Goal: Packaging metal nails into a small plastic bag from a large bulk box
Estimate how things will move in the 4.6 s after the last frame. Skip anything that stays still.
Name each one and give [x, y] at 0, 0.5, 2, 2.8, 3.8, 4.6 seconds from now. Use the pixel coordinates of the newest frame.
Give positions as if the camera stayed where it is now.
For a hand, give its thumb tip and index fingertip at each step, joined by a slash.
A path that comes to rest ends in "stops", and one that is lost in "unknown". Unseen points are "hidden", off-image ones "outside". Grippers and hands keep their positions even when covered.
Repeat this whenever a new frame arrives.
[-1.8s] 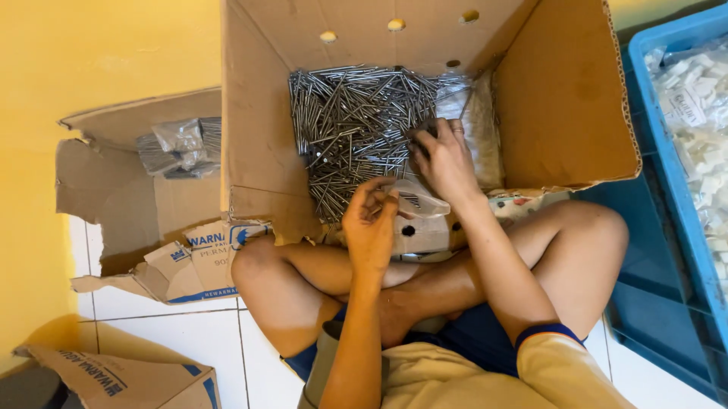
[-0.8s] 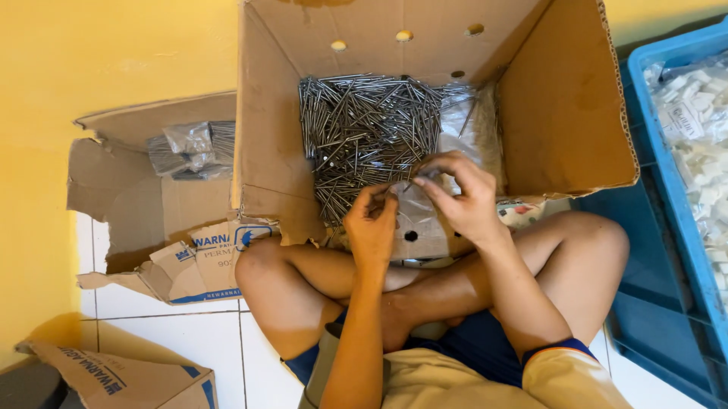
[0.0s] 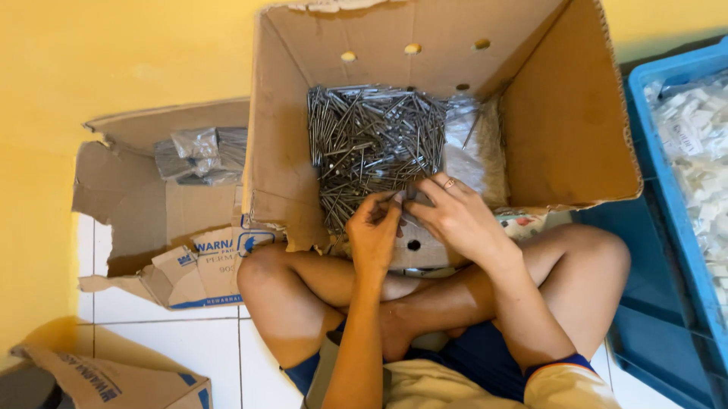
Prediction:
small clear plastic bag: [407, 207] [419, 214] [426, 207] [408, 205] [415, 199] [410, 197]
pinch of metal nails: hidden hidden [423, 135] [400, 191] hidden hidden
left hand: [397, 200]/[397, 194] [412, 227]/[411, 205] [402, 202]/[409, 197] [394, 199]/[390, 189] [392, 203]/[403, 189] [389, 206]/[396, 183]
right hand: [418, 212]/[418, 213] [442, 207]/[438, 200] [422, 139]/[424, 130] [416, 199]/[410, 188] [426, 150]/[431, 139] [424, 156]/[424, 143]

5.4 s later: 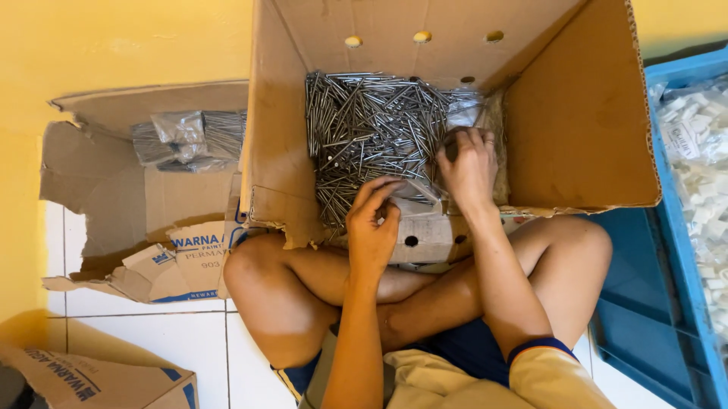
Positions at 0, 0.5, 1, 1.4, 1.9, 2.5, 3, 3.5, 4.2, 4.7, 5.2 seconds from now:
small clear plastic bag: [415, 195] [412, 197] [404, 196] [415, 196] [417, 205] [419, 201] [405, 208] [415, 203] [416, 202] [408, 200] [415, 203]
pinch of metal nails: [428, 170] [427, 181] [407, 186] hidden hidden hidden hidden hidden hidden hidden hidden
pinch of metal nails: hidden hidden hidden hidden hidden [419, 185] [400, 197] hidden hidden hidden hidden
pinch of metal nails: hidden hidden hidden hidden hidden hidden hidden hidden [439, 154] [413, 189] hidden
left hand: [390, 205]/[404, 183] [386, 203]/[394, 179] [388, 201]/[396, 178] [392, 197]/[400, 179] [393, 208]/[409, 199] [390, 206]/[405, 191] stops
right hand: [442, 151]/[455, 139] [437, 185]/[436, 170] [414, 187]/[410, 180] [446, 146]/[456, 138] [444, 157]/[457, 144] [431, 181]/[427, 172] [408, 206]/[408, 198] [426, 164]/[449, 142] [459, 149]/[459, 138] [423, 194]/[421, 186] [418, 157]/[435, 146]

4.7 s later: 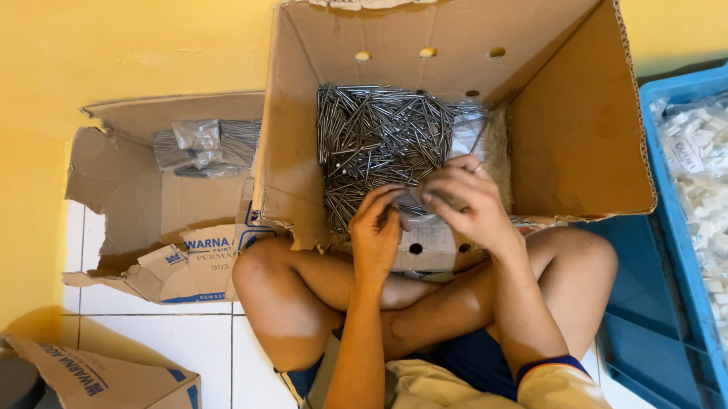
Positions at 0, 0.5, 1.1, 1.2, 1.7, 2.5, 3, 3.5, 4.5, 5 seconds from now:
small clear plastic bag: [412, 204] [419, 207] [419, 200] [420, 198] [423, 201] [423, 208] [416, 195] [420, 170] [423, 181] [425, 183]
pinch of metal nails: hidden hidden hidden hidden [445, 167] [432, 203] [419, 185] hidden hidden hidden
left hand: [393, 206]/[407, 192] [391, 206]/[406, 192] [393, 200]/[408, 184] [395, 197]/[411, 181] [397, 198]/[410, 183] [399, 219]/[418, 210] [395, 208]/[408, 209] [401, 190]/[414, 173] [399, 191]/[405, 171] [407, 195]/[413, 171]
right hand: [426, 198]/[424, 190] [423, 165]/[440, 155] [425, 159]/[443, 143] [428, 157]/[441, 145] [452, 162]/[479, 125] [441, 216]/[445, 211] [433, 194]/[432, 188] [461, 157]/[466, 141] [451, 179]/[457, 168] [447, 174]/[454, 166]

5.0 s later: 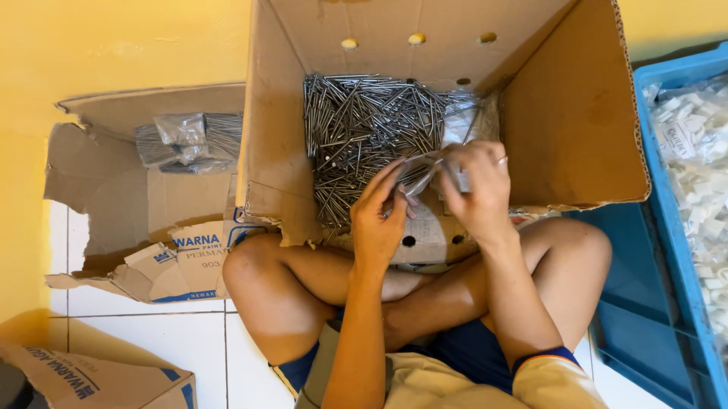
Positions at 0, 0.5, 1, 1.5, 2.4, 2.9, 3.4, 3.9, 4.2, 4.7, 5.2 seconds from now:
pinch of metal nails: hidden hidden hidden [451, 141] [420, 169] hidden hidden hidden hidden hidden hidden
pinch of metal nails: hidden hidden hidden hidden hidden hidden hidden [456, 145] [443, 168] [425, 174] hidden
left hand: [398, 189]/[404, 164] [390, 189]/[399, 168] [388, 188]/[401, 177] [391, 193]/[405, 180] [393, 194]/[398, 172] [396, 194]/[410, 174] [402, 191]/[416, 172] [397, 200]/[410, 176] [402, 203]/[416, 178] [402, 201]/[415, 181] [398, 197]/[409, 172]
right hand: [439, 166]/[446, 158] [446, 163]/[451, 148] [435, 166]/[446, 154] [456, 156]/[463, 134] [430, 182]/[428, 174] [429, 155]/[450, 129] [432, 155]/[444, 138] [478, 153]/[487, 143] [455, 169]/[471, 149] [437, 192]/[437, 174] [442, 155]/[450, 141]

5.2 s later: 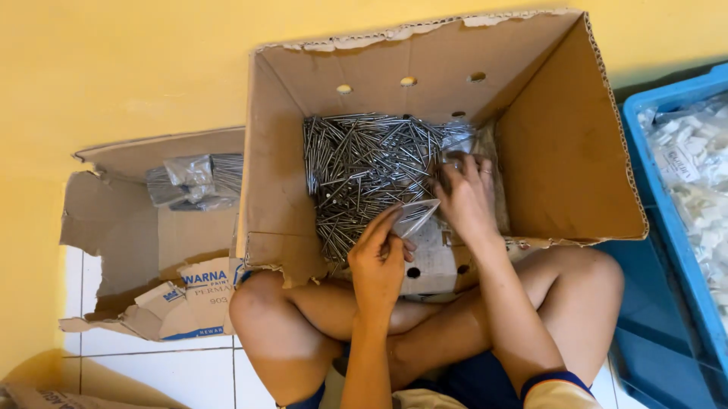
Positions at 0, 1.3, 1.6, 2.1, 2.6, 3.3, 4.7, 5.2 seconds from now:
pinch of metal nails: hidden hidden hidden hidden hidden hidden [446, 173] [412, 191]
left hand: [392, 235]/[402, 211] [385, 233]/[393, 208] [386, 230]/[391, 207] [405, 235]/[406, 212] [395, 238]/[405, 217] [394, 236]/[404, 209] [394, 228]/[401, 200] [390, 226]/[396, 198]
right hand: [438, 187]/[445, 173] [441, 203]/[444, 195] [443, 203]/[448, 194] [436, 211]/[451, 197] [433, 215]/[437, 205] [412, 178]/[423, 158] [453, 177]/[463, 158] [426, 205]/[426, 197]

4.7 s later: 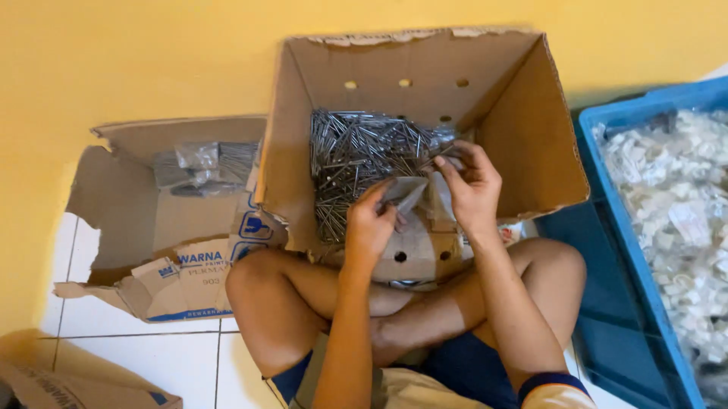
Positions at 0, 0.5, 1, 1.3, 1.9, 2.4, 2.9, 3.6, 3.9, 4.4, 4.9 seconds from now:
small clear plastic bag: [405, 194] [396, 191] [394, 191] [394, 191] [401, 187] [398, 194] [395, 194] [395, 191] [396, 189] [395, 190] [390, 201]
pinch of metal nails: [435, 157] [405, 173] hidden hidden hidden hidden hidden hidden hidden hidden hidden
pinch of metal nails: hidden hidden hidden hidden hidden hidden hidden hidden hidden [413, 158] [394, 182]
left hand: [387, 205]/[395, 180] [384, 205]/[390, 178] [377, 207]/[386, 183] [376, 204]/[384, 182] [383, 202]/[391, 177] [380, 210]/[386, 184] [377, 212]/[383, 184] [378, 209]/[384, 181] [378, 209]/[389, 199] [376, 206]/[385, 185] [382, 212]/[385, 186]
right hand: [440, 160]/[449, 144] [416, 185]/[417, 178] [382, 152]/[379, 135] [382, 133]/[384, 125] [410, 154]/[413, 146] [426, 152]/[432, 142] [425, 161]/[431, 152] [424, 164]/[423, 155] [411, 170]/[418, 160] [413, 165]/[416, 156] [403, 198]/[393, 192]

